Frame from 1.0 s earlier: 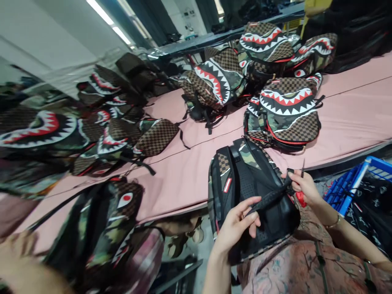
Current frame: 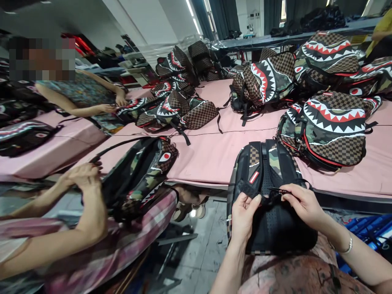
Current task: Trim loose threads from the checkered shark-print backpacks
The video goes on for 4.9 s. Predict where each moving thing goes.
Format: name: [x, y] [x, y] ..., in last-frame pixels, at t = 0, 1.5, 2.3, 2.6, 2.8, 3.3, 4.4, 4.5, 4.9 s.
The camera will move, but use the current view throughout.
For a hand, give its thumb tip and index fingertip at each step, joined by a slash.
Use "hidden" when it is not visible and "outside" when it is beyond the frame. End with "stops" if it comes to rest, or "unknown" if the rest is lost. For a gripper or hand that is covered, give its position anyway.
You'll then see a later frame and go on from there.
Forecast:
checkered shark-print backpack: [269, 198] [275, 194] [277, 195] [277, 196] [277, 197] [278, 197] [265, 173] [264, 163] [262, 153]
red-handled thread snips: [283, 192] [299, 197] [288, 187] [288, 189] [288, 189] [286, 190] [310, 156] [319, 154] hidden
left hand: [261, 197]/[260, 192] [275, 195]/[274, 195] [270, 196]/[267, 193] stops
right hand: [285, 196]/[277, 194] [286, 181]/[283, 186] [290, 190]/[286, 185] [290, 191]/[286, 188] [290, 191]/[286, 189] [288, 192]/[285, 190] [309, 156]/[301, 153] [314, 155]/[309, 147] [294, 183]/[300, 170]

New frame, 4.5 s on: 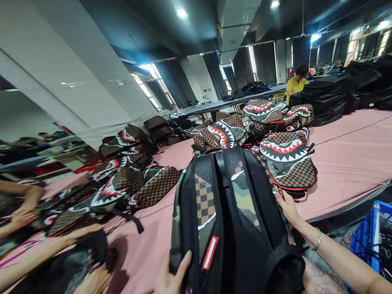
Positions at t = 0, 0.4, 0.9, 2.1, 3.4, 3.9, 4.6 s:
checkered shark-print backpack: [234, 225] [227, 217] [228, 218] [229, 226] [212, 237] [213, 241] [211, 244]
red-handled thread snips: [279, 192] hidden hidden [276, 205] [210, 175] [199, 187] [198, 185]
left hand: [189, 249]/[183, 242] [173, 216]/[170, 207] [245, 202]/[251, 188] [212, 180]/[219, 190] [181, 194]/[185, 198] [174, 196]/[176, 200] [171, 199]/[174, 203]
right hand: [275, 195]/[270, 188] [272, 231]/[270, 216] [280, 241]/[270, 224] [259, 186]/[261, 190] [201, 183]/[207, 178] [197, 189]/[203, 186] [197, 189]/[201, 185]

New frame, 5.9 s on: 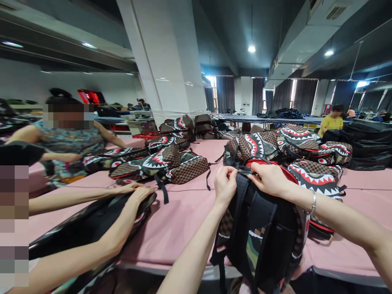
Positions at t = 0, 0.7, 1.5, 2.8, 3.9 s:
checkered shark-print backpack: [260, 225] [259, 226] [225, 234] [270, 225] [275, 232]
red-handled thread snips: [251, 173] hidden hidden [288, 217] [288, 213]
left hand: [234, 170]/[236, 174] [226, 178]/[227, 173] [193, 270]/[178, 265] [255, 227]/[261, 219] [254, 215]/[258, 212]
right hand: [251, 176]/[254, 174] [261, 183]/[262, 180] [259, 179]/[255, 176] [292, 220]/[279, 211] [289, 218]/[295, 216]

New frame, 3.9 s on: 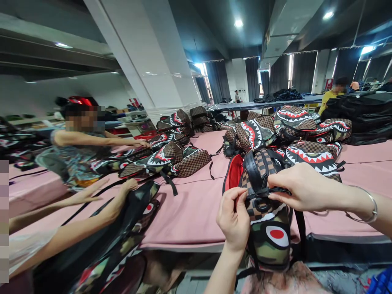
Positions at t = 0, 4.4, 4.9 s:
checkered shark-print backpack: [260, 208] [180, 168] [180, 168]
checkered shark-print backpack: [312, 160] [251, 245] [273, 245]
red-handled thread snips: [273, 191] [311, 254] [307, 217]
right hand: [272, 196]/[279, 193] [294, 225]/[290, 226] [307, 217]/[305, 214]

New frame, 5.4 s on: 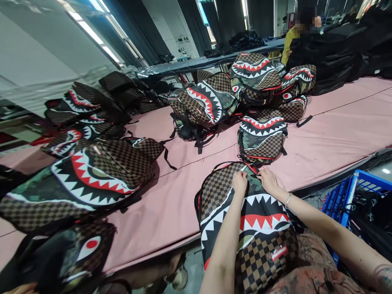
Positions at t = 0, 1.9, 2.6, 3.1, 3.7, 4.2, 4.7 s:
checkered shark-print backpack: [246, 225] [235, 217] [237, 213] stops
red-handled thread snips: [258, 175] [286, 181] [296, 203] [295, 199] [291, 219] [289, 211] [291, 188]
right hand: [260, 176]/[259, 175] [284, 178]/[284, 179] [293, 205]/[296, 205] [292, 202]/[294, 203] [291, 224]/[290, 221] [288, 213]/[287, 210] [292, 191]/[287, 188]

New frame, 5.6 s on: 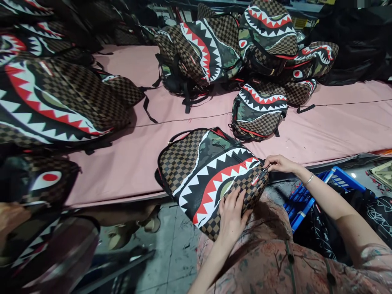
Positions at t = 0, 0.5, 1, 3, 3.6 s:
red-handled thread snips: [268, 167] [264, 170] [262, 174] [261, 169] [254, 172]
left hand: [245, 209]/[246, 191] [245, 209]/[245, 192] [245, 209]/[246, 192] [248, 177]/[251, 181] [247, 176]/[250, 180]
right hand: [267, 170]/[265, 169] [265, 173]/[262, 172] [261, 176]/[259, 176] [264, 172]/[263, 173] [255, 180]/[256, 180]

